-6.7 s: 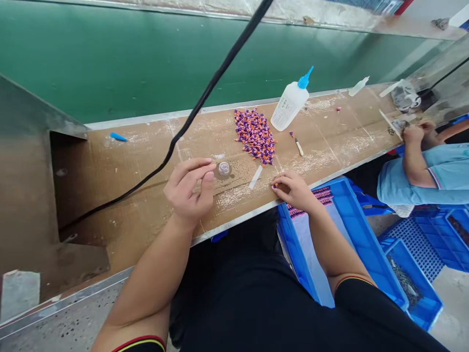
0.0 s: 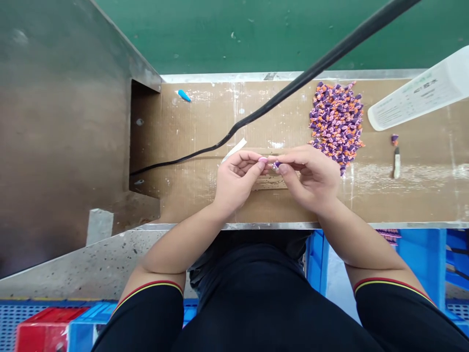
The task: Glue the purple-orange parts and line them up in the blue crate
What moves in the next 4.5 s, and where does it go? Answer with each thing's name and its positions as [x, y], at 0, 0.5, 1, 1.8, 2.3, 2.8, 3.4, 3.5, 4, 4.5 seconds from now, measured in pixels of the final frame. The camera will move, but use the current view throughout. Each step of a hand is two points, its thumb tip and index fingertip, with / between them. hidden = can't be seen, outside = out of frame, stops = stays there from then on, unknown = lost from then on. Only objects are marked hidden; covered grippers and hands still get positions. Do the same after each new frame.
purple-orange part: [276, 165] [270, 171] [275, 173] [264, 163] [264, 163] [265, 165] [264, 166] [265, 165] [264, 166] [265, 161]
left hand: [271, 161]/[264, 161] [269, 162]/[265, 161] [262, 158]/[259, 154] [261, 164]/[259, 159] [260, 168]/[265, 165] [262, 168]/[267, 166] [264, 174]/[263, 169] stops
right hand: [279, 165]/[270, 165] [274, 170]/[268, 174] [278, 172]/[275, 175] [265, 166]/[262, 168] [265, 168]/[265, 169] [265, 171]/[262, 171] [265, 173]/[261, 173] [264, 171]/[261, 171] [265, 173]/[258, 172] [265, 166]/[262, 165]

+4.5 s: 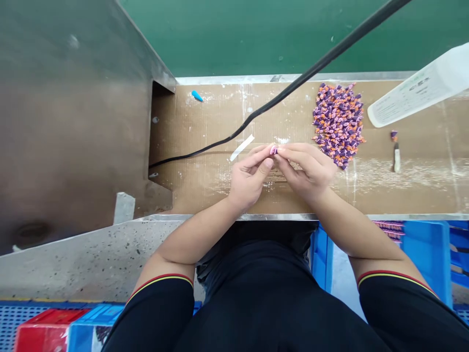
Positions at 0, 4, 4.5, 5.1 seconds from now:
right hand: [275, 155]/[272, 154] [448, 169]/[434, 157] [313, 124]/[309, 124] [299, 144]/[290, 145]

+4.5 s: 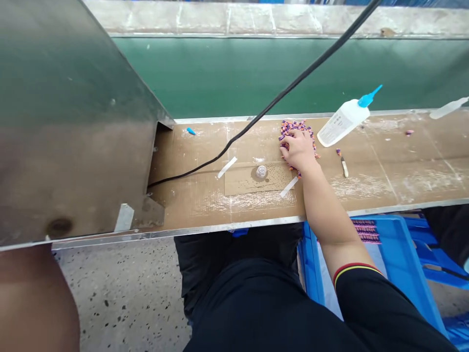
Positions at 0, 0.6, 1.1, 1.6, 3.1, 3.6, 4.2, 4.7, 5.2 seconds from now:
purple-orange part: hidden [267, 161] [261, 166] [262, 167] [278, 158] [251, 168] [247, 164] stops
small pink cap: hidden [228, 198] [243, 168] [242, 167] [240, 164] stops
right hand: [282, 147]/[279, 148] [269, 160]/[263, 162] [264, 166]/[262, 168] [264, 166]/[262, 167] [280, 156]/[277, 158] [252, 168]/[250, 169] [250, 167]/[247, 166] [246, 167]/[244, 167] [246, 167]/[245, 169]

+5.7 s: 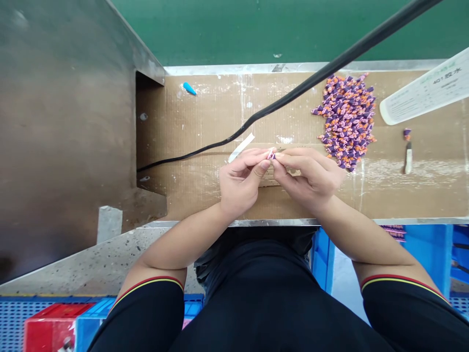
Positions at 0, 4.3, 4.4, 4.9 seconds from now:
purple-orange part: hidden [307, 112] [305, 122] [300, 149]
small pink cap: hidden [243, 232] [270, 195] [265, 148]
left hand: [271, 162]/[274, 157] [246, 225]/[252, 233] [264, 201]/[273, 206] [272, 148]/[271, 143]
right hand: [273, 160]/[273, 165] [306, 115]/[302, 118] [307, 121]/[301, 124] [303, 152]/[297, 154]

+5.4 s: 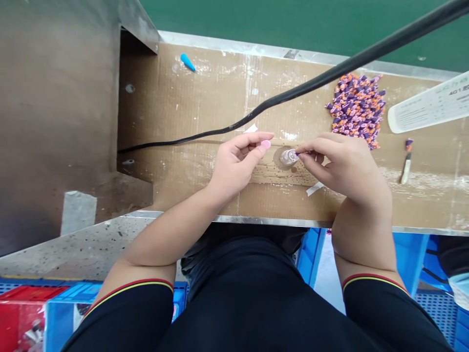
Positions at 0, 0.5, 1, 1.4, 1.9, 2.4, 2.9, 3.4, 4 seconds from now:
purple-orange part: [295, 154] [309, 148] [310, 163] [323, 144] [284, 150] [285, 149] [278, 149] [277, 149] [282, 150]
small pink cap: [265, 145] [265, 144] [265, 143] [266, 144] [272, 147] [272, 145] [274, 146] [275, 147] [279, 147]
left hand: [273, 146]/[273, 139] [272, 143]/[272, 138] [272, 143]/[271, 138] [273, 145]/[274, 138] [283, 150]/[277, 148] [276, 145]/[276, 142] [277, 149]/[272, 146] [280, 155]/[279, 150] [279, 160]/[281, 150]
right hand: [301, 155]/[296, 159] [314, 150]/[306, 152] [317, 164]/[314, 170] [326, 150]/[320, 153] [288, 154]/[278, 155] [287, 153]/[279, 151] [279, 153]/[273, 154] [279, 154]/[275, 158] [282, 156]/[277, 158]

